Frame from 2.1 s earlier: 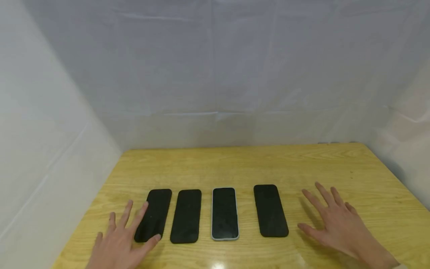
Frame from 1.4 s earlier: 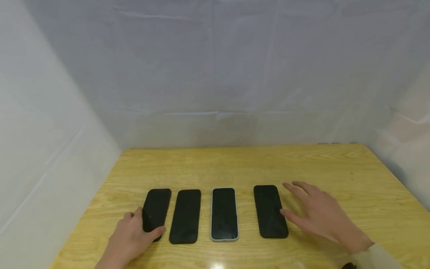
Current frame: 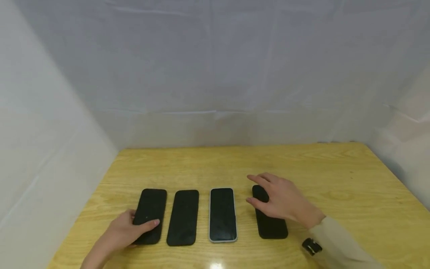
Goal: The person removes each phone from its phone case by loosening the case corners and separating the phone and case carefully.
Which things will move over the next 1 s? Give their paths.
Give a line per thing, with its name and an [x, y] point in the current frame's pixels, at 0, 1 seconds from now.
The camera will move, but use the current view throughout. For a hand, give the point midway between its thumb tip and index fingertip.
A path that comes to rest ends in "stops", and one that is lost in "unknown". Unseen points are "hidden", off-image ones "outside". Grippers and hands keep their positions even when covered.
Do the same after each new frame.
right hand: [242, 186] [221, 187]

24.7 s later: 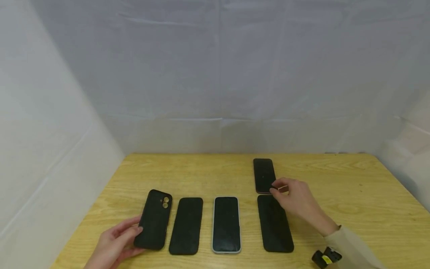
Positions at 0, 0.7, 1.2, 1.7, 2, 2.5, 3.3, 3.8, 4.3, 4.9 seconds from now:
left hand: [141, 219] [136, 224] [136, 227] [136, 223] [158, 222] [183, 221] [186, 220] [185, 218] [181, 215] [182, 224]
right hand: [264, 186] [265, 187] [266, 187] [267, 188] [267, 188] [261, 191] [254, 194] [252, 195] [255, 196] [256, 197]

